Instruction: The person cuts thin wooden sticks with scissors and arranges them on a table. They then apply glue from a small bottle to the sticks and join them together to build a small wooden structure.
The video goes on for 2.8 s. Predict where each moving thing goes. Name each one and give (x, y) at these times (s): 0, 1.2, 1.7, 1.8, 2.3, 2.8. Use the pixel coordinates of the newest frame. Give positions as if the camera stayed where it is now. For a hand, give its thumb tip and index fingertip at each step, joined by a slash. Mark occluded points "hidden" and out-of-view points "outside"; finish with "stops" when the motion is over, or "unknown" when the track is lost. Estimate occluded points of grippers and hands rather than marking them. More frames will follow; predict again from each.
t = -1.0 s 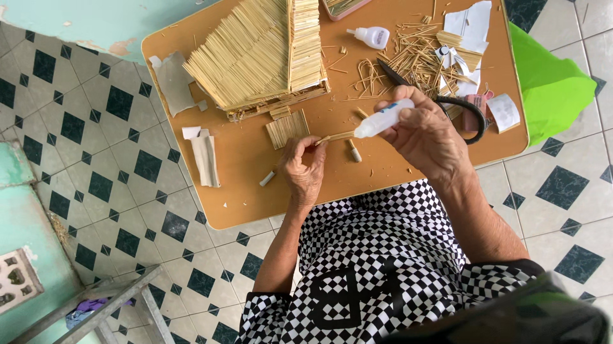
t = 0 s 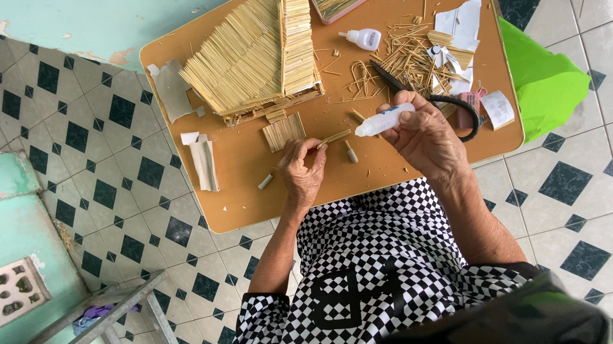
translucent white glue bottle: (384, 120) (373, 77) (335, 74) stops
right hand: (402, 116)/(396, 100) (364, 105)/(359, 80) (335, 84)/(337, 66) (338, 84)/(339, 65) (348, 121)/(347, 119) (335, 142)/(338, 138)

